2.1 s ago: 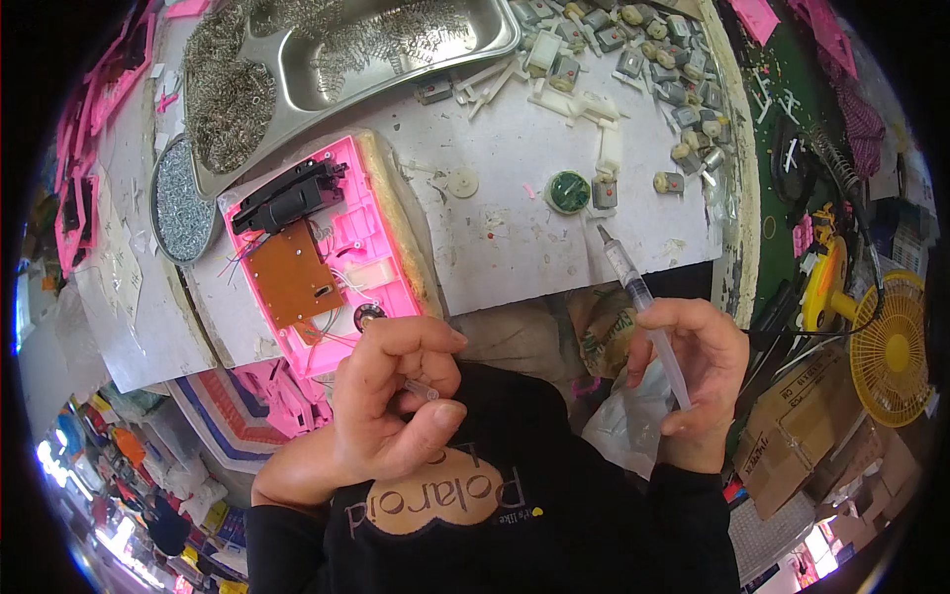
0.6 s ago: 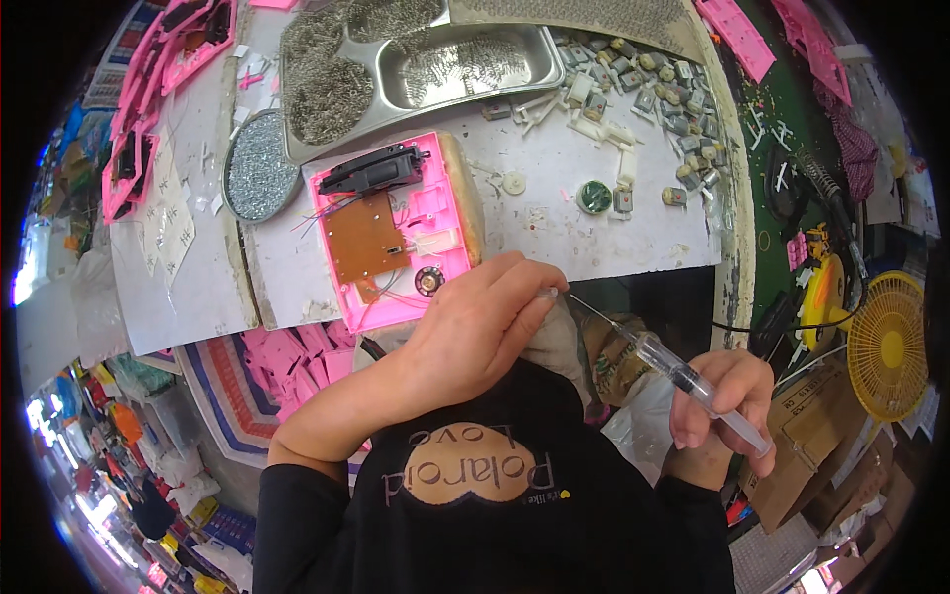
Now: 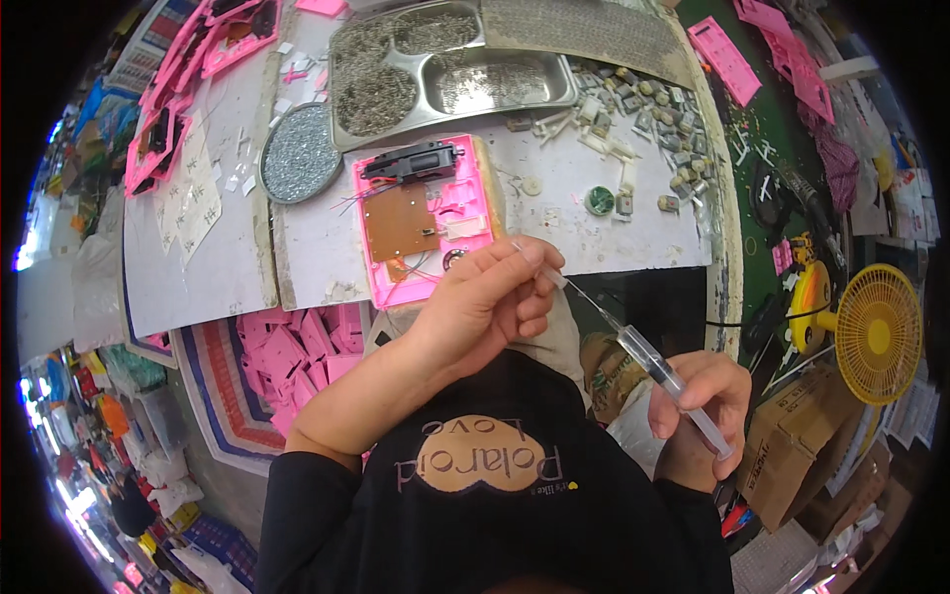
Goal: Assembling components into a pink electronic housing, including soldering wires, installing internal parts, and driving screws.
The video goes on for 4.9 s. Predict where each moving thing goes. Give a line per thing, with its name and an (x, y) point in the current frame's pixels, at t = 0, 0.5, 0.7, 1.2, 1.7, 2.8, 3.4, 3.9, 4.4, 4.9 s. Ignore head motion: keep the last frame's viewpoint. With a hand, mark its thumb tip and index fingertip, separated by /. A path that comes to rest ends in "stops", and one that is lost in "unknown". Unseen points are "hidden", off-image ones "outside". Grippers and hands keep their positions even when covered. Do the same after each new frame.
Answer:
clear plastic syringe: (668, 380) (636, 373) (611, 360) (617, 365) (752, 286) hidden hidden hidden hidden hidden
clear needle cap: (554, 276) (561, 293) (566, 305) (585, 333) (752, 257) hidden hidden hidden hidden hidden
small silver motor: (625, 203) (625, 203) (625, 203) (625, 203) (625, 203) (625, 203) (625, 203) (633, 226) (565, 268) (564, 350)
left hand: (528, 247)/(555, 263) (542, 267)/(567, 284) (565, 297)/(575, 301) (582, 338)/(599, 309) (493, 311)/(509, 288) (430, 291)/(440, 272) (413, 284)/(424, 267) (512, 301)/(528, 272) (564, 310)/(568, 268) (555, 391)/(565, 332)
right hand: (727, 488)/(678, 403) (695, 493)/(645, 390) (630, 397)/(601, 320) (630, 387)/(628, 354) (746, 295)/(753, 291) (600, 221)/(602, 166) (630, 240)/(645, 194) (640, 247)/(641, 216) (586, 289)/(604, 250) (599, 360)/(551, 306)

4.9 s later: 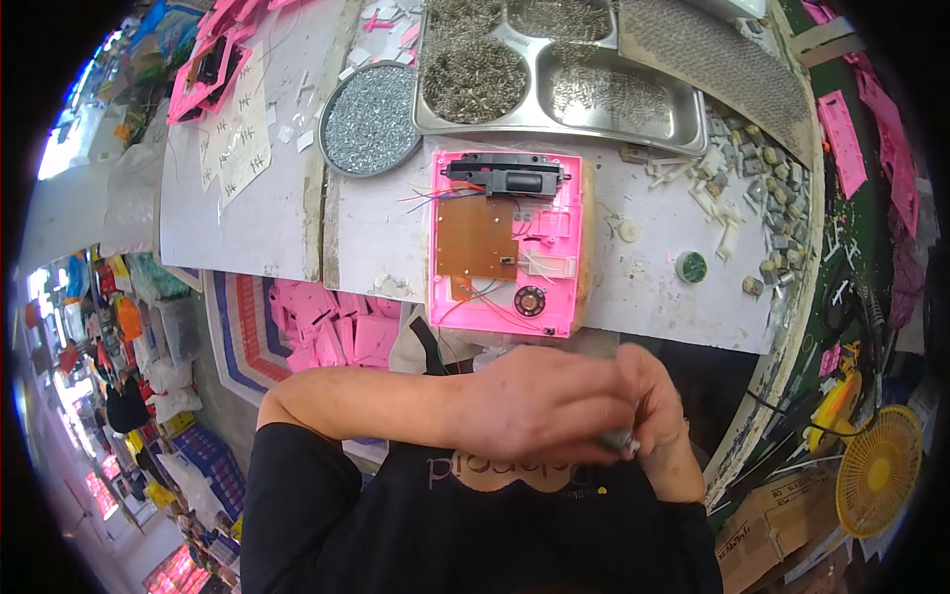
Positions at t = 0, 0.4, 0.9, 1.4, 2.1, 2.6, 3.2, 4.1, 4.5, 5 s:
small silver motor: (619, 441) (692, 361) (699, 354) (699, 360) (707, 269) (605, 318) (596, 315) (579, 343) (596, 328) (565, 236)
left hand: (594, 465)/(626, 421) (489, 155)/(490, 146) (620, 42)/(617, 30) (631, 43)/(628, 33) (446, 208)/(461, 198) (572, 342)/(587, 302) (568, 343)/(574, 302) (548, 334)/(547, 321) (533, 289)/(532, 260) (489, 302)/(496, 257)
right hand: (645, 449)/(616, 375) (697, 394)/(679, 323) (697, 384)/(684, 321) (689, 395)/(685, 328) (700, 288)/(706, 251) (602, 348)/(593, 282) (587, 341)/(595, 278) (577, 348)/(585, 329) (596, 332)/(601, 309) (576, 252)/(579, 223)

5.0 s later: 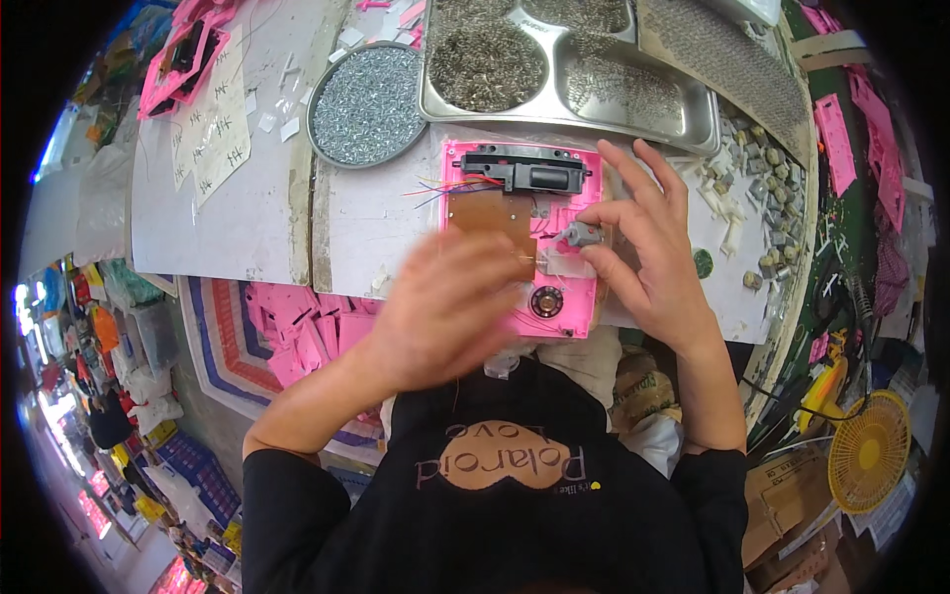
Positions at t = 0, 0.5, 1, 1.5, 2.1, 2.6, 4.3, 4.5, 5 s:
small silver motor: (582, 235) (576, 222) (566, 221) (567, 221) (570, 222) (576, 221) (585, 221) stops
black soldering iron: (865, 330) (865, 330) (865, 330) (865, 330) (865, 330) (865, 330) (673, 308) stops
thin red wire: (438, 189) (484, 184) (486, 185) hidden hidden (415, 207) stops
thin yellow wire: hidden (497, 215) (502, 219) (502, 238) hidden hidden hidden hidden hidden
left hand: (500, 305)/(510, 258) (482, 248)/(480, 236) (487, 253)/(488, 244) (462, 237)/(464, 220) (540, 211)/(557, 190) (552, 238)/(560, 223) (555, 238)/(554, 233) stops
right hand: (590, 250)/(594, 220) (589, 235)/(593, 211) (571, 233)/(567, 204) (537, 223)/(528, 207) (578, 222)/(594, 210) (575, 243)/(587, 233) (645, 321)/(678, 299) (642, 318)/(675, 299) (646, 324)/(680, 305)

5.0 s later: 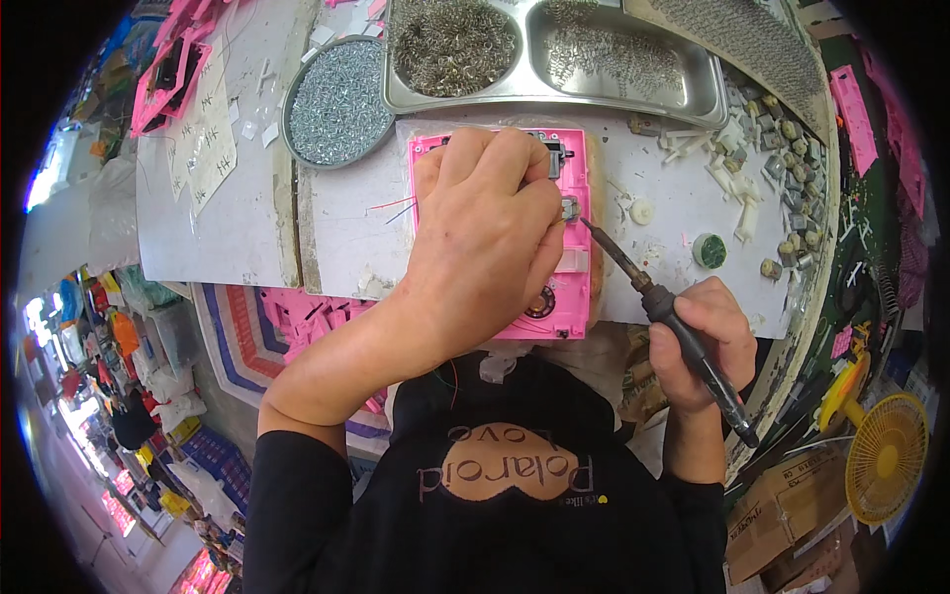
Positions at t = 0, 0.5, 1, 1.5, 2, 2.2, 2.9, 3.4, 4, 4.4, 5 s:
black soldering iron: (671, 318) (697, 313) (688, 300) (669, 296) (663, 301) (653, 308) (676, 318) (691, 325) (664, 184) (567, 131) (547, 148)
thin red wire: (393, 203) (393, 203) (393, 203) (393, 203) (393, 203) (393, 203) (393, 203) (461, 178) (520, 185) stops
left hand: (546, 228)/(539, 223) (538, 222)/(545, 203) (542, 216)/(552, 198) (546, 215)/(551, 208) (545, 219)/(554, 210) (546, 222)/(552, 213) (543, 222)/(545, 218) (481, 199)/(466, 178) (509, 197)/(506, 194) (506, 194)/(509, 200) (495, 197)/(493, 202)
right hand: (645, 324)/(684, 303) (671, 319)/(709, 298) (662, 305)/(699, 282) (641, 301)/(680, 277) (633, 300)/(670, 281) (624, 306)/(656, 292) (642, 312)/(682, 300) (657, 317)/(705, 300) (604, 229)/(660, 153) (528, 179)/(544, 78) (525, 193)/(526, 115)

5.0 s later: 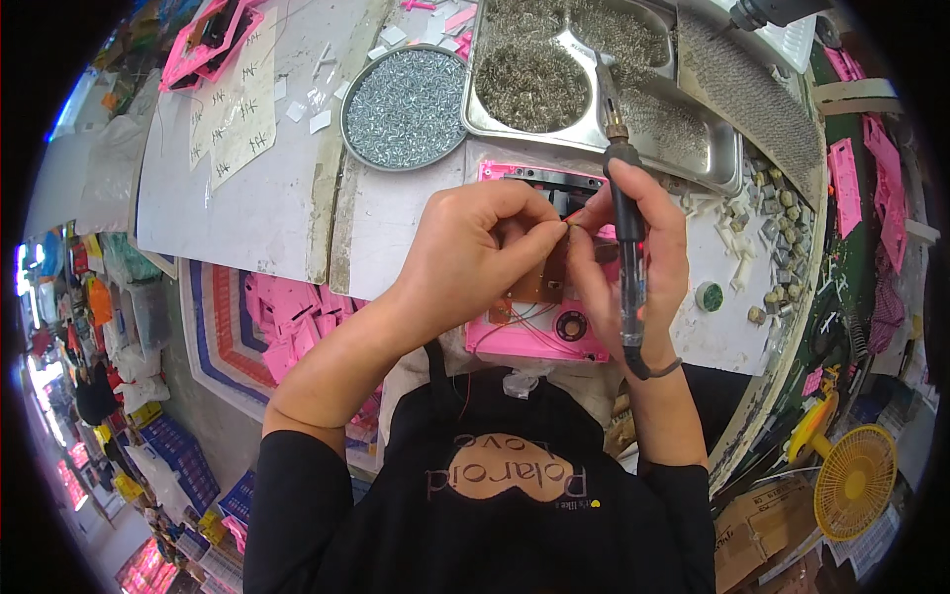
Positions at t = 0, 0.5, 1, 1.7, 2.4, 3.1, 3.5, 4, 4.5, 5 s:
black soldering iron: (626, 200) (684, 316) (648, 317) (662, 318) (611, 256) (647, 315) (642, 312) (644, 310) (661, 325) (681, 324)
thin red wire: (567, 221) (537, 231) (538, 231) (541, 230) (544, 230) stops
left hand: (552, 229)/(546, 232) (542, 232)/(532, 227) stops
right hand: (579, 230)/(605, 167) (663, 331)/(695, 299) (627, 324)/(647, 299) (639, 330)/(668, 301) (563, 284)/(597, 247) (636, 320)/(648, 296) (629, 315)/(637, 290) (630, 311)/(643, 288) (652, 331)/(667, 305) (673, 334)/(694, 310)

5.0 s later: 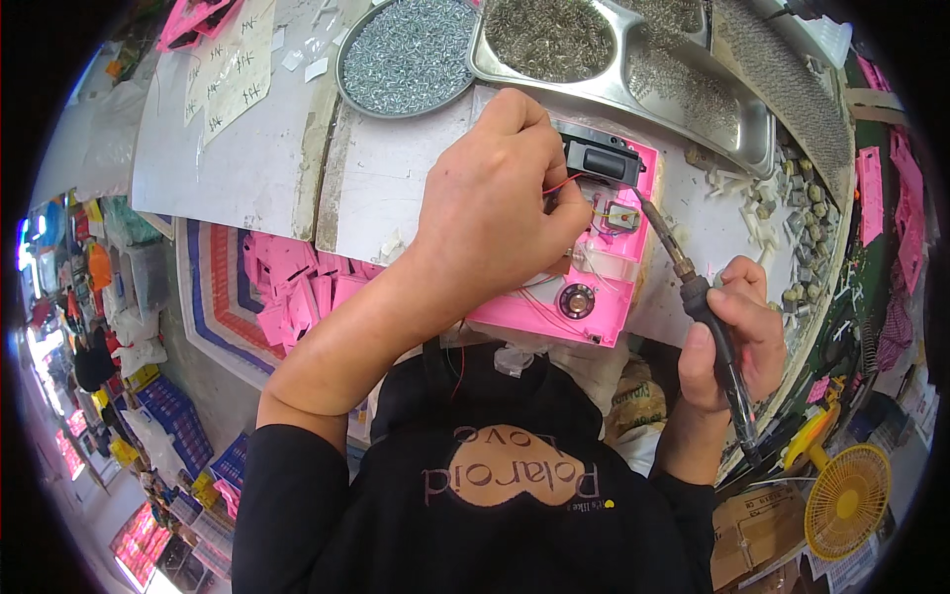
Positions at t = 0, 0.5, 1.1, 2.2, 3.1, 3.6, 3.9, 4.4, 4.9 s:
black soldering iron: (704, 312) (750, 306) (692, 259) (678, 357) (700, 374) (684, 363) (683, 362) (763, 392) (846, 452)
thin red wire: (561, 186) (528, 154) (528, 154) (528, 154) (528, 154) (528, 154) (528, 154) hidden hidden
thin white wire: (592, 266) (603, 262) (616, 257) (586, 284) (586, 282) (588, 292) (590, 293) hidden hidden
left hand: (555, 182)/(541, 179) (591, 269)/(604, 257) (591, 259)/(594, 244) (574, 281)/(582, 272) (571, 278)/(577, 269) (564, 288)/(575, 278) (564, 289)/(577, 279) (554, 288)/(573, 280) (532, 278)/(559, 271)
right hand: (693, 321)/(719, 297) (722, 323)/(767, 292) (631, 278)/(676, 237) (683, 374)/(686, 349) (706, 392)/(709, 365) (683, 377)/(687, 352) (678, 372)/(680, 347) (776, 413)/(779, 383) (854, 458)/(852, 454)

